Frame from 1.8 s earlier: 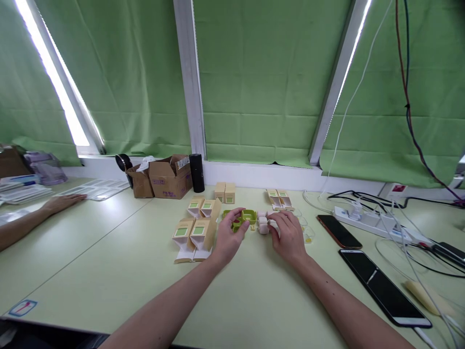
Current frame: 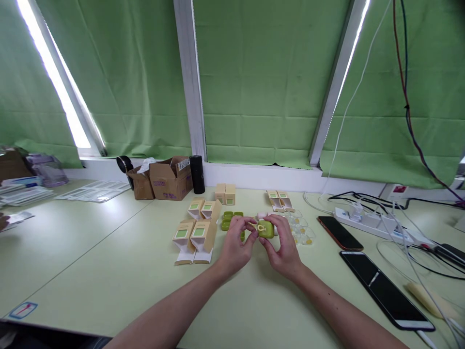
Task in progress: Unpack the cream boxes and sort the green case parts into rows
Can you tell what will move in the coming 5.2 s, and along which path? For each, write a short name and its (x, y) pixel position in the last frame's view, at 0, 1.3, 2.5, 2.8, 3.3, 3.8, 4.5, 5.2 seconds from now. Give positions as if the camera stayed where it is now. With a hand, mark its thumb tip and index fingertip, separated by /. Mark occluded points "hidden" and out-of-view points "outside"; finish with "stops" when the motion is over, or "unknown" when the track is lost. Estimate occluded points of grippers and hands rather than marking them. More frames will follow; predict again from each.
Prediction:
green square case lid: (265, 229) (262, 231) (262, 229) (261, 229) (261, 234) (262, 234) (260, 230) (242, 213)
left hand: (255, 231)/(257, 225) (253, 230)/(257, 230) (259, 237)/(260, 220) (257, 235)/(259, 221) (259, 239)/(263, 227) (258, 238)/(263, 226) (254, 236)/(261, 222) (240, 221)/(238, 207)
right hand: (264, 237)/(263, 220) (262, 239)/(260, 222) (268, 238)/(263, 219) (268, 238)/(261, 221) (269, 234)/(260, 233) (270, 232)/(263, 236) (268, 233)/(262, 237) (263, 231)/(259, 235)

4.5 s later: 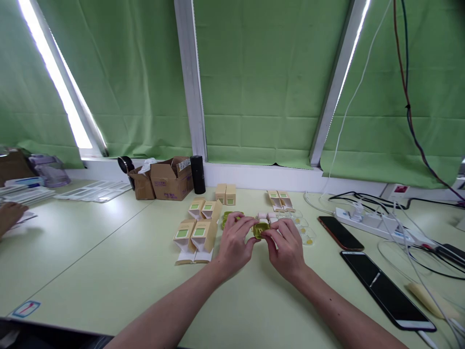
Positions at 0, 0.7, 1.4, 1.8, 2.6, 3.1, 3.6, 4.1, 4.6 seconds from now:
green square case lid: (260, 230) (241, 213) (235, 210) (237, 211) (237, 200) (225, 234) stops
small yellow plastic clip: (262, 231) (254, 230) (249, 229) stops
left hand: (254, 235)/(261, 222) (240, 221)/(239, 207) (238, 215)/(234, 207) (236, 209)/(237, 217) (236, 206)/(236, 209) (222, 231)/(225, 239) (222, 239)/(223, 247) (221, 238)/(225, 241) (215, 208)/(219, 212)
right hand: (268, 233)/(262, 237) (264, 231)/(259, 235) (251, 229)/(250, 230) (255, 243)/(255, 245) (253, 251)/(251, 252) (253, 253)/(247, 249) (252, 253)/(245, 249) (252, 253)/(247, 252) (252, 253)/(252, 255)

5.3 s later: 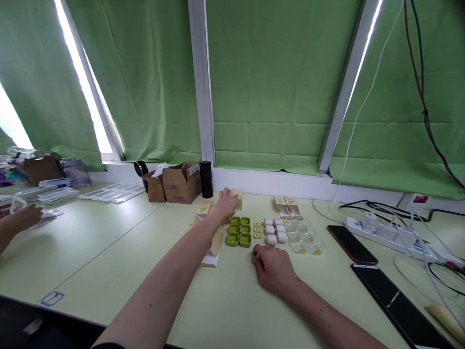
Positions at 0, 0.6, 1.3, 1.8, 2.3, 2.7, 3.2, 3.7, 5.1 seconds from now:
cream box with green label: (237, 200) (250, 203) (262, 255) (262, 253) (262, 252) (262, 243) (254, 237) (256, 239) (259, 239)
left hand: (232, 207)/(236, 197) (247, 205)/(248, 196) (256, 261)/(262, 242) (244, 256)/(257, 235) (255, 261)/(256, 230) (257, 255)/(256, 234) (250, 246)/(257, 239) (252, 248)/(259, 240) (252, 251)/(259, 228)
right hand: (258, 260)/(256, 258) (269, 239)/(267, 237) (278, 257)/(269, 240) (281, 246)/(276, 235) (283, 245)/(277, 235) (281, 235)/(280, 226) (263, 251)/(262, 229) (265, 253)/(266, 231) (284, 243)/(269, 233)

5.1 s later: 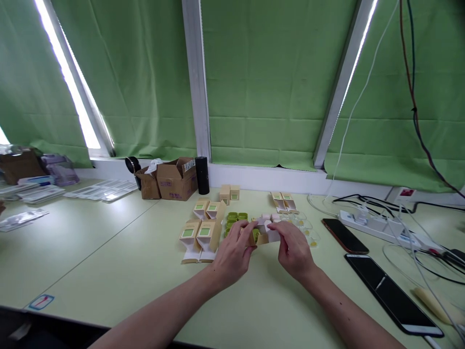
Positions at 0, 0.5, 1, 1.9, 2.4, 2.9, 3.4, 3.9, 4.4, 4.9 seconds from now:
cream box with green label: (258, 234) (254, 232) (256, 234) (253, 230) (251, 230) (243, 224) (240, 218) (240, 215) (243, 217) (251, 219)
clear case with green lid: (255, 235) (254, 233) (259, 237) (274, 234) (263, 255) (262, 258) (265, 252) (262, 258) stops
left hand: (251, 245)/(257, 223) (247, 243)/(252, 219) (251, 246)/(259, 225) (245, 238)/(253, 219) (245, 237)/(257, 222) (236, 231)/(246, 212) (240, 221)/(233, 204) (234, 217)/(232, 209) (236, 217)/(239, 210) (246, 210)/(246, 202)
right hand: (282, 237)/(268, 227) (273, 242)/(263, 233) (264, 238)/(263, 241) (280, 227)/(278, 230) (259, 240)/(264, 246) (275, 268)/(269, 273) (268, 237)/(266, 241) (266, 248)/(264, 249) (263, 241)/(262, 240) (258, 218)/(254, 220)

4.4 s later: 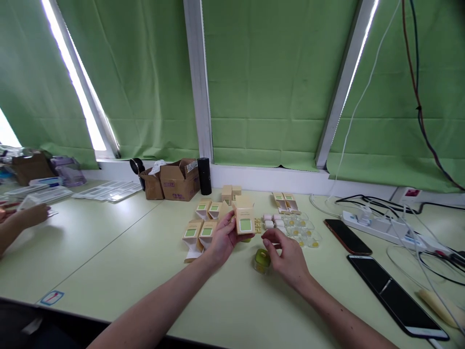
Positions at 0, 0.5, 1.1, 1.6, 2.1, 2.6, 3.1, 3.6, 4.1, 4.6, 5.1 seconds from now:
cream box with green label: (244, 217) (253, 220) (262, 211) (260, 213) (260, 214) (262, 214) (262, 211) (260, 210) (263, 210) stops
left hand: (238, 218)/(240, 210) (247, 210)/(247, 202) (258, 221)/(257, 207) (256, 225)/(254, 210) (256, 229)/(255, 209) (253, 222)/(256, 211) (252, 219)/(252, 211) (255, 222)/(252, 211) (259, 222)/(253, 211) (254, 219)/(252, 211) (253, 219)/(253, 210)
right hand: (265, 241)/(263, 240) (259, 218)/(255, 220) (266, 214)/(261, 216) (263, 218)/(260, 217) (266, 216)/(261, 219) (270, 213)/(269, 220) (266, 217)/(260, 221) (265, 219)/(259, 219) (268, 216)/(263, 218) stops

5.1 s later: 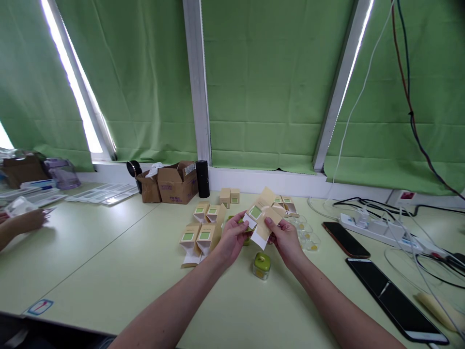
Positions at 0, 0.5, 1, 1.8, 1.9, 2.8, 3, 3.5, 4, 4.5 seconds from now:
cream box with green label: (262, 216) (258, 216) (259, 217) (250, 192) (252, 194) (266, 203) stops
left hand: (252, 222)/(252, 213) (253, 219)/(251, 217) (239, 222)/(252, 222) (248, 191)/(245, 200) (252, 193)/(249, 200) (266, 208)/(264, 205) (267, 210)/(267, 205) (254, 211)/(256, 206) (251, 210)/(254, 208) (258, 275)/(271, 255)
right hand: (266, 218)/(264, 220) (261, 221)/(260, 222) (268, 232)/(264, 220) (273, 246)/(270, 247) stops

